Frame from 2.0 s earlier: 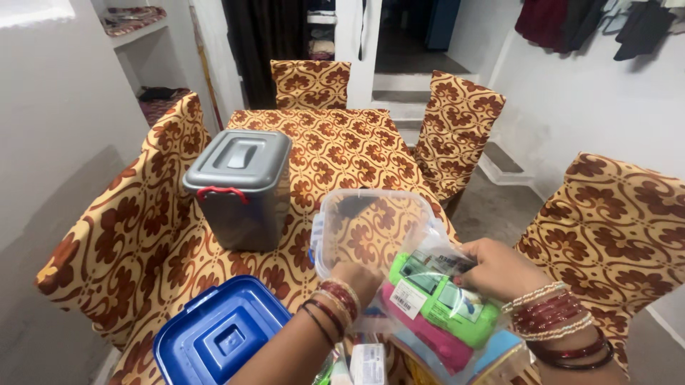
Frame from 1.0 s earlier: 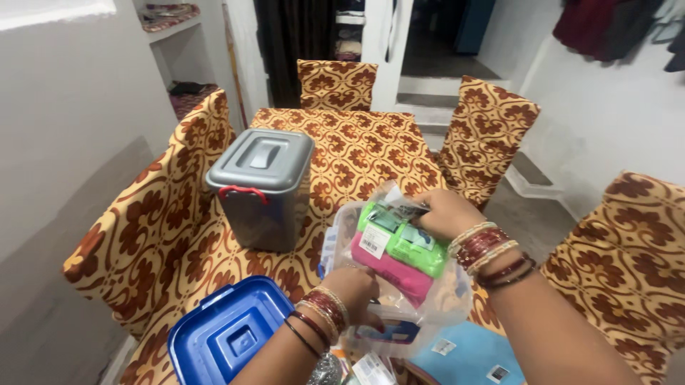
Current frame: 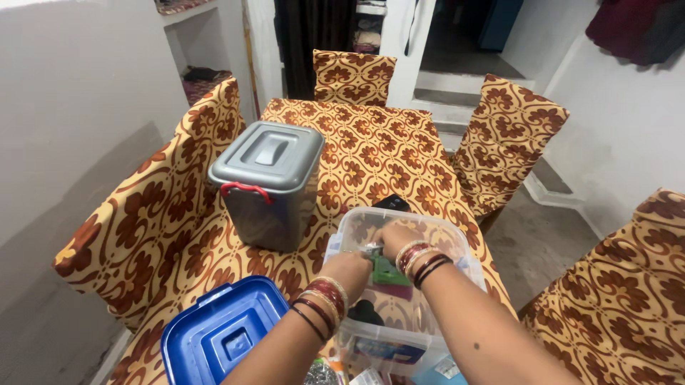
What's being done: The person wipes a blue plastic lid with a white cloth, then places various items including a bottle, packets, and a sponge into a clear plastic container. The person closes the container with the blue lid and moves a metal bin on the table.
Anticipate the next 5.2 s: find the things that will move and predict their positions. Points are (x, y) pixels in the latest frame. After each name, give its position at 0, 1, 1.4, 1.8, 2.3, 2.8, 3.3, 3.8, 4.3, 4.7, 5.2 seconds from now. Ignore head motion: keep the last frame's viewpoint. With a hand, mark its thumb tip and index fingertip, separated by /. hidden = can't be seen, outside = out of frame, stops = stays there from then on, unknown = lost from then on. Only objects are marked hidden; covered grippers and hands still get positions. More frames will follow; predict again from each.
green and pink toy car packet: (387, 272) (392, 283) (388, 288) (400, 287) (409, 298) stops
blue and yellow flat pack: (441, 371) (441, 371) (441, 371) (441, 371) (441, 371) (441, 371) outside outside (538, 378) (520, 374) (480, 291)
left hand: (357, 274)/(361, 276) (360, 280)/(365, 278) (369, 279)/(386, 261) (369, 281)/(389, 267) (417, 319)/(409, 284) (453, 315)/(445, 290) outside/(516, 367) outside outside (537, 366)/(523, 336) (484, 239)/(484, 216)
right hand: (383, 247)/(375, 245) (397, 278)/(402, 239) (385, 268)/(383, 260) (411, 272)/(413, 259) (423, 311)/(418, 289) (440, 322)/(436, 292) outside/(497, 383) outside outside (532, 351)/(524, 340) (491, 255)/(500, 211)

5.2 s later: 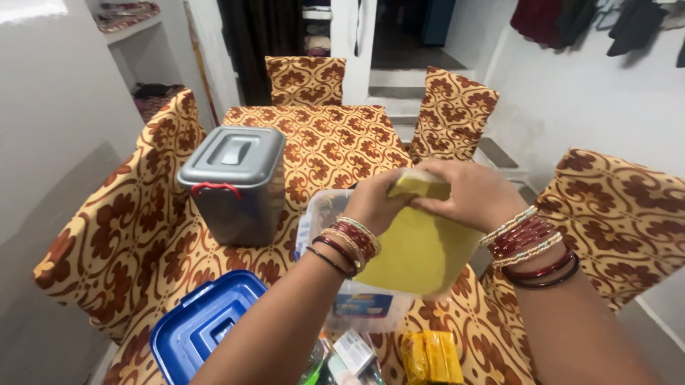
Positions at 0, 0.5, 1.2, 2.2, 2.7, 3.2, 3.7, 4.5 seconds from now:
blue and yellow flat pack: (422, 242) (368, 210) (353, 254) (365, 261) (382, 269) stops
left hand: (415, 196)/(413, 178) (366, 198)/(364, 183) (338, 221)/(336, 235) (371, 225)/(365, 228) (421, 292)/(415, 291) (421, 357)/(427, 350) (432, 384)/(439, 371) (439, 335)/(455, 343)
right hand: (418, 205)/(422, 170) (381, 191)/(376, 174) (361, 239)/(341, 223) (368, 242)/(374, 222) (415, 308)/(418, 284) (438, 371)/(437, 344) outside/(435, 349) (441, 371)/(453, 335)

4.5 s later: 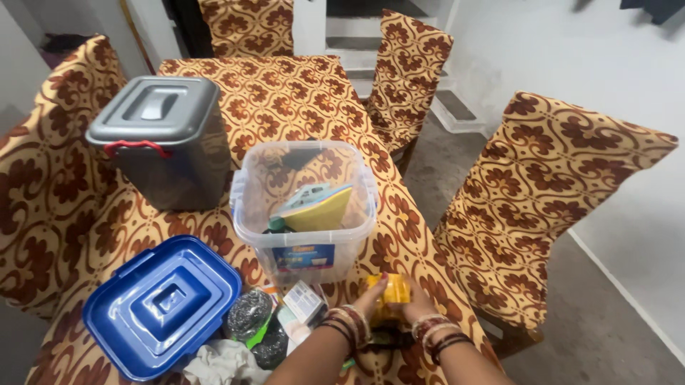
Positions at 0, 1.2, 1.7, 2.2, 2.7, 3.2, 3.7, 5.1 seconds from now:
clear plastic container: (305, 210) (305, 210) (301, 206) (324, 230) stops
bundle of yellow packets: (387, 293) (361, 184) (339, 202) (345, 238) (353, 254) (355, 259) (357, 264) hidden
left hand: (385, 272)/(401, 278) (346, 187)/(354, 190) (315, 250)/(315, 247) (321, 272)/(327, 265) (304, 249)/(307, 241) (326, 255)/(328, 245) (311, 250)/(312, 247) (314, 286)/(315, 279)
right hand: (386, 303)/(398, 271) (352, 174)/(375, 153) (327, 194)/(330, 165) (335, 248)/(318, 203) (348, 264)/(337, 237) (334, 268)/(337, 268) (324, 266)/(318, 253) (329, 280)/(322, 272)

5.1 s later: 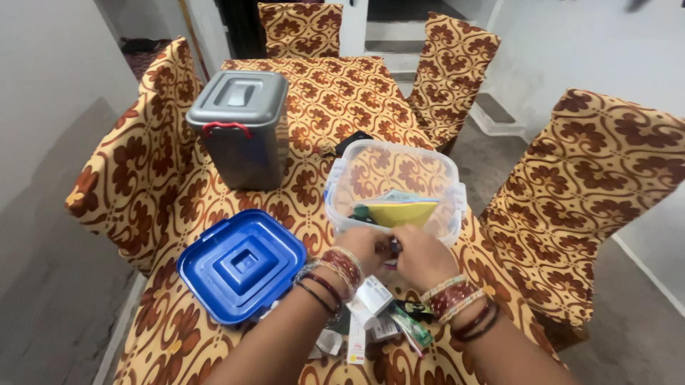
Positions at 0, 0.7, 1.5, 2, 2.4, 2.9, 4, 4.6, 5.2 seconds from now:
blue and yellow flat pack: (400, 212) (400, 212) (400, 212) (400, 212) (398, 197) (391, 202) (396, 187) (397, 183) (399, 171)
small white and blue box: (372, 296) (371, 279) (411, 207) (407, 223) (415, 228) (426, 234) stops
left hand: (386, 253)/(386, 248) (384, 307)/(372, 285) (395, 214)/(393, 221) (385, 230)/(386, 222) (375, 186)/(375, 179) (361, 179)/(365, 166) (379, 184)/(371, 173) (389, 188)/(374, 187) (394, 220)/(388, 211)
right hand: (402, 248)/(394, 241) (391, 304)/(374, 282) (412, 220)/(403, 194) (415, 232)/(393, 212) (418, 233)/(401, 218) (414, 205)/(398, 169) (408, 166)/(403, 159) (407, 194)/(394, 185) (400, 213)/(401, 212)

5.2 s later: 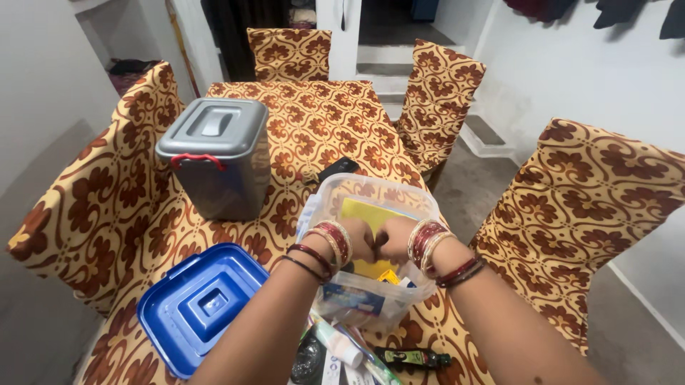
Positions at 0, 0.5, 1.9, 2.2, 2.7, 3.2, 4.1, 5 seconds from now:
white toothpaste tube: (337, 342) (337, 342) (351, 320) (348, 310) (335, 242) (361, 214) hidden hidden
left hand: (372, 265)/(367, 252) (366, 314)/(350, 293) (356, 347)/(360, 311) (353, 325)/(360, 302) (320, 219)/(324, 197) (339, 232)/(332, 223) (342, 248)/(330, 210) (336, 245)/(335, 243)
right hand: (377, 257)/(379, 255) (364, 277)/(361, 264) (378, 251)/(361, 246) (383, 268)/(368, 244) (356, 202)/(349, 237) (383, 229)/(382, 218) (355, 274)/(354, 273) (350, 270)/(357, 265)

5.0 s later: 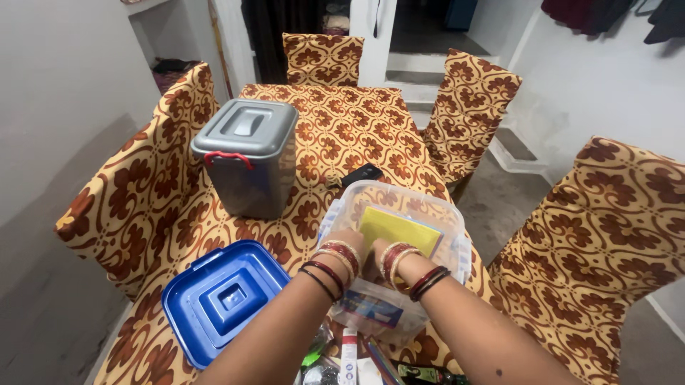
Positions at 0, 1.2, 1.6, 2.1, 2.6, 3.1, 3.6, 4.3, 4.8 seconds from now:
slim dark bottle with green label: (426, 374) (426, 374) (426, 374) (438, 379) (450, 383) outside (421, 335) (410, 257) (408, 260)
left hand: (358, 253)/(356, 251) (397, 276)/(393, 271) (429, 328)/(430, 312) outside outside (448, 298)/(463, 297) (423, 297)/(430, 296) (384, 265)/(390, 266) (376, 274)/(377, 273)
right hand: (369, 279)/(377, 274) (401, 279)/(398, 275) (434, 357)/(438, 353) outside outside (488, 376)/(502, 375) (452, 303)/(451, 306) (442, 218)/(436, 224) (423, 231)/(424, 234)

